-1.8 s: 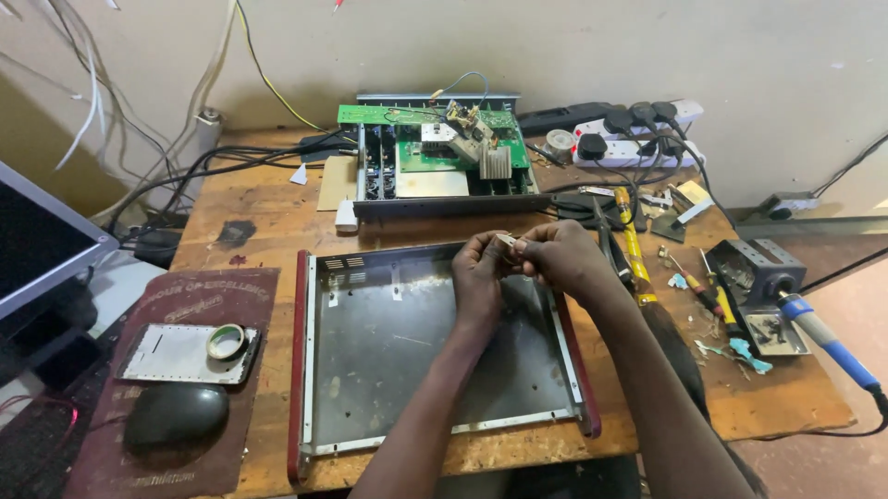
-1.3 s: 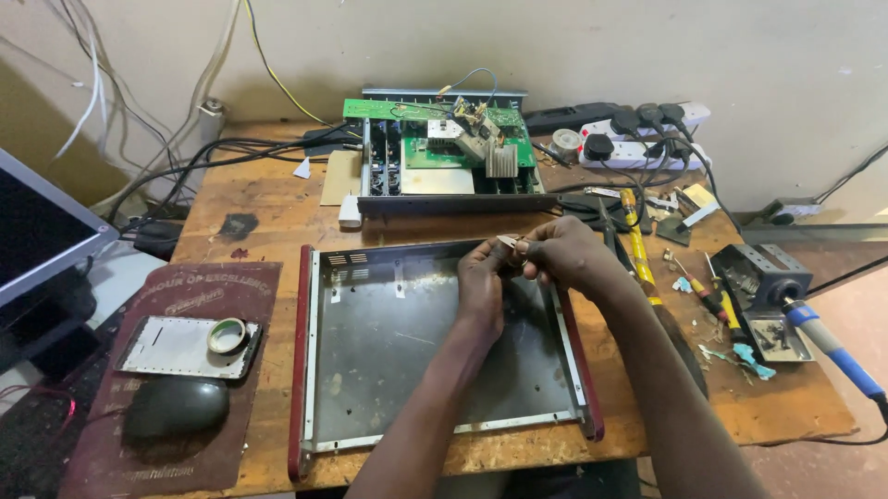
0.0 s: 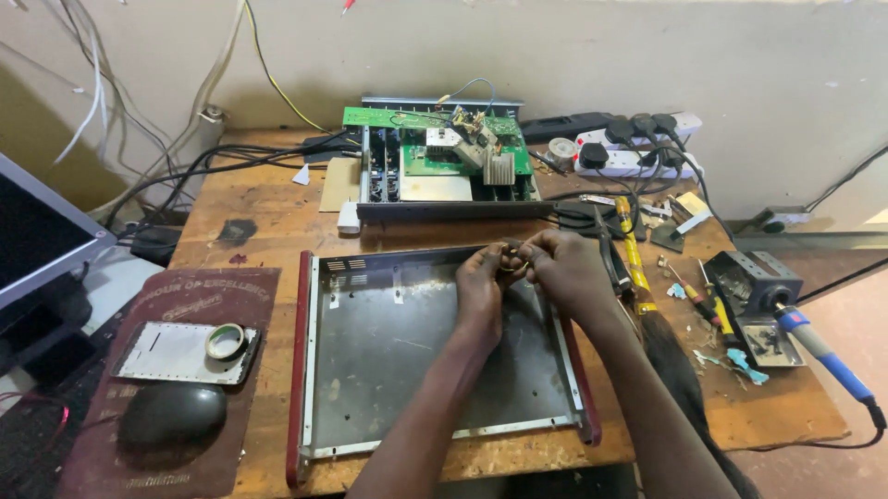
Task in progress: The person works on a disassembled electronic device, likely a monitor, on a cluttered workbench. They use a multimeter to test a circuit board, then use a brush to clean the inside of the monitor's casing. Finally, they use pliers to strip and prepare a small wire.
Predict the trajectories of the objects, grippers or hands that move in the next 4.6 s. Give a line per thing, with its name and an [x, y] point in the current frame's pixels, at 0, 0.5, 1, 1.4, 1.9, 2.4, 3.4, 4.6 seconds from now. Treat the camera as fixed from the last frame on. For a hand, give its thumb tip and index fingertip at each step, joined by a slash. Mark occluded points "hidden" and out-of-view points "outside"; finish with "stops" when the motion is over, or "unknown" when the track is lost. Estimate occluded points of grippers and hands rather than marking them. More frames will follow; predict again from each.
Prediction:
thin yellow-green wires: [518, 266] [505, 249] [518, 244] [522, 253] [526, 263] stops
small razor blade: [516, 251] [513, 242] [530, 232] hidden hidden hidden hidden hidden
left hand: [498, 245]/[507, 251] [499, 241]/[508, 242] [513, 240]/[516, 236] [522, 243]/[520, 237] [514, 245]/[518, 245] [513, 248]/[521, 252] [511, 249]/[521, 257] [510, 254]/[519, 263]
right hand: [528, 246]/[522, 253] [528, 247]/[517, 251] [545, 226]/[540, 227] [534, 239]/[524, 229] [527, 239]/[521, 235] [527, 251]/[530, 249] [530, 252]/[524, 246] [530, 251]/[523, 246]

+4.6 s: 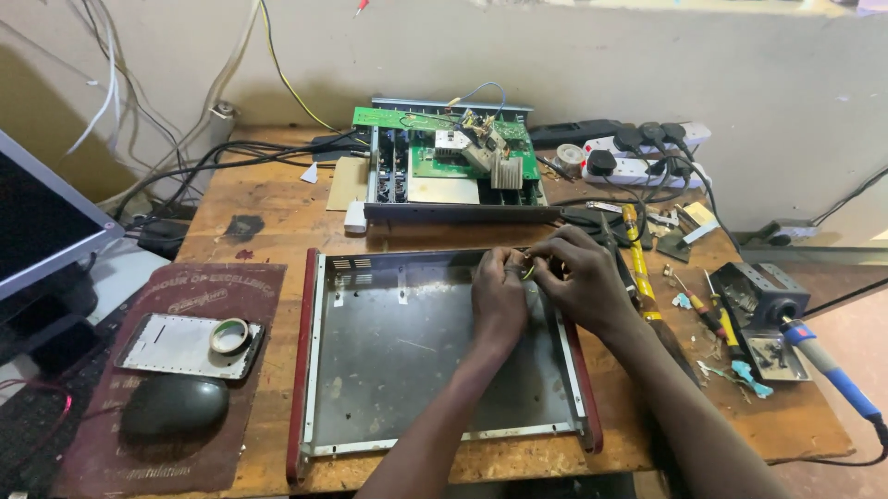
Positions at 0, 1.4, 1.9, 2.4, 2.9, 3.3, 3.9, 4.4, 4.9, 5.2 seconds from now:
small razor blade: hidden hidden hidden [541, 234] [528, 249] [535, 249] [543, 266] [543, 266] [548, 265] [549, 261]
left hand: [516, 258]/[525, 267] [519, 257]/[531, 270] [526, 258]/[532, 266] [526, 254]/[526, 252] [532, 256]/[535, 238] [532, 252]/[531, 239] [550, 271]/[540, 241] [553, 276]/[544, 242] [551, 275]/[527, 237] [550, 270]/[525, 238]
right hand: [536, 256]/[529, 250] [544, 252]/[540, 243] [548, 255]/[541, 257] [554, 244]/[548, 226] [541, 258]/[535, 252] [546, 259]/[540, 258] [555, 272]/[552, 283] [555, 272]/[556, 286] stops

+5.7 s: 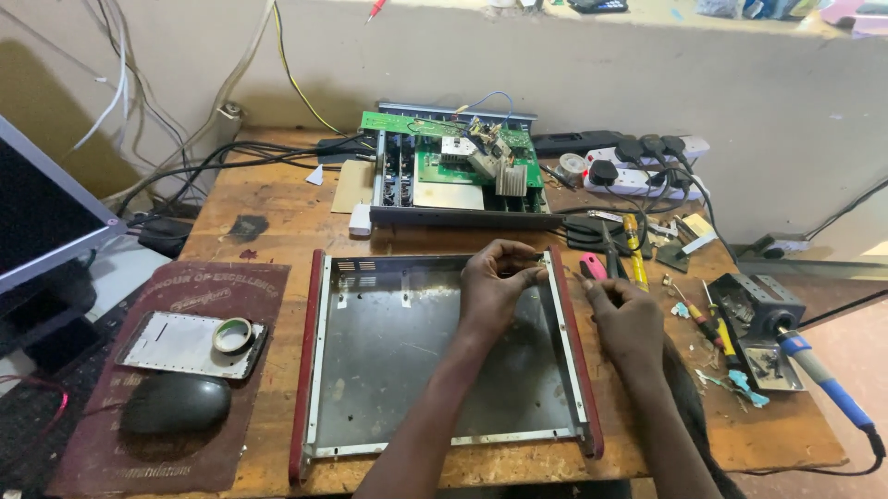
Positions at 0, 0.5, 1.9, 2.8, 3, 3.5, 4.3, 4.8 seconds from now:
thin yellow-green wires: [540, 266] [553, 272] [537, 273] [527, 274] [531, 274] [529, 271] [527, 276] [524, 277]
small razor blade: [579, 277] hidden hidden hidden hidden hidden [577, 296] [577, 305]
left hand: [551, 273]/[535, 252] [558, 280]/[554, 263] [537, 267]/[536, 250] [526, 260]/[524, 260] [525, 262]/[527, 260] [516, 268]/[519, 265] [517, 261]/[518, 261] [507, 260]/[510, 245]
right hand: [589, 282]/[589, 287] [559, 268]/[557, 259] [563, 272]/[568, 251] [533, 269]/[528, 264] [534, 268]/[530, 262] [532, 275]/[529, 268] [569, 272]/[570, 255] [562, 298]/[562, 292]

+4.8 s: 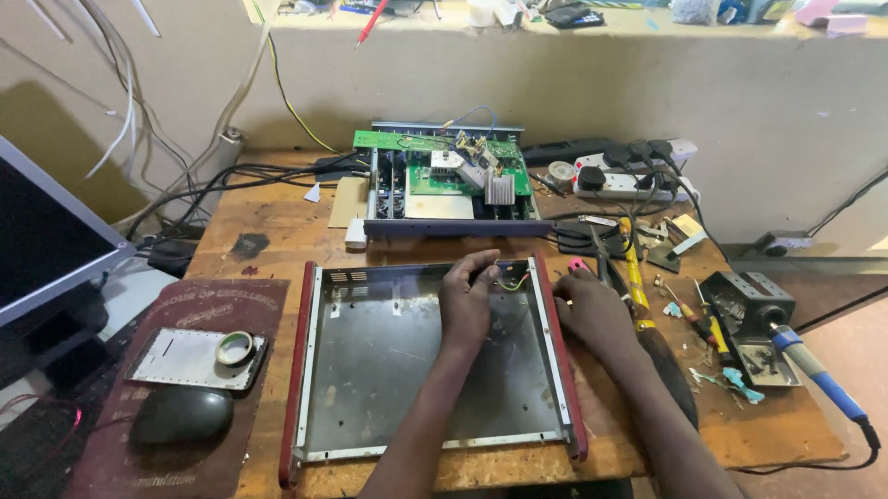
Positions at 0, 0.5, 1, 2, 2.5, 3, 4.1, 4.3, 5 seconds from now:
small razor blade: [566, 308] [567, 317] [574, 337] hidden hidden [582, 406] [522, 313] [507, 290] [517, 261]
right hand: [553, 302]/[553, 296] [566, 328]/[557, 315] [604, 276]/[617, 268] [566, 335]/[576, 333] [572, 347]/[570, 343] [592, 472]/[581, 410] [545, 416]/[523, 404] [518, 304]/[511, 284] [516, 270]/[520, 256]

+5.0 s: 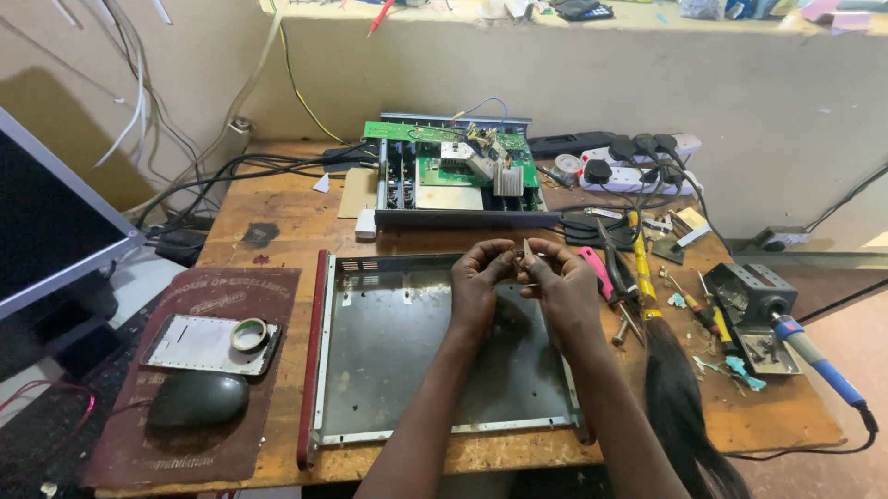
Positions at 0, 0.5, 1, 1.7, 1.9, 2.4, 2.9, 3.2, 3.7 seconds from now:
thin yellow-green wires: [516, 261] [511, 262] [536, 267] [540, 276] [539, 277] [538, 279] [542, 282] [539, 281] [535, 276]
small razor blade: [527, 249] [519, 251] [544, 263] [547, 275] [545, 277] [544, 277] hidden hidden hidden
left hand: [511, 253]/[511, 241] [512, 255]/[504, 238] [529, 266]/[514, 258] [535, 280]/[518, 269] stops
right hand: [527, 258]/[529, 245] [521, 257]/[528, 247] [553, 267]/[550, 262] [553, 276]/[553, 269] [551, 282]/[552, 274] [549, 282]/[549, 276] [546, 282]/[548, 279] [549, 286]/[548, 281] [561, 275]/[558, 269]

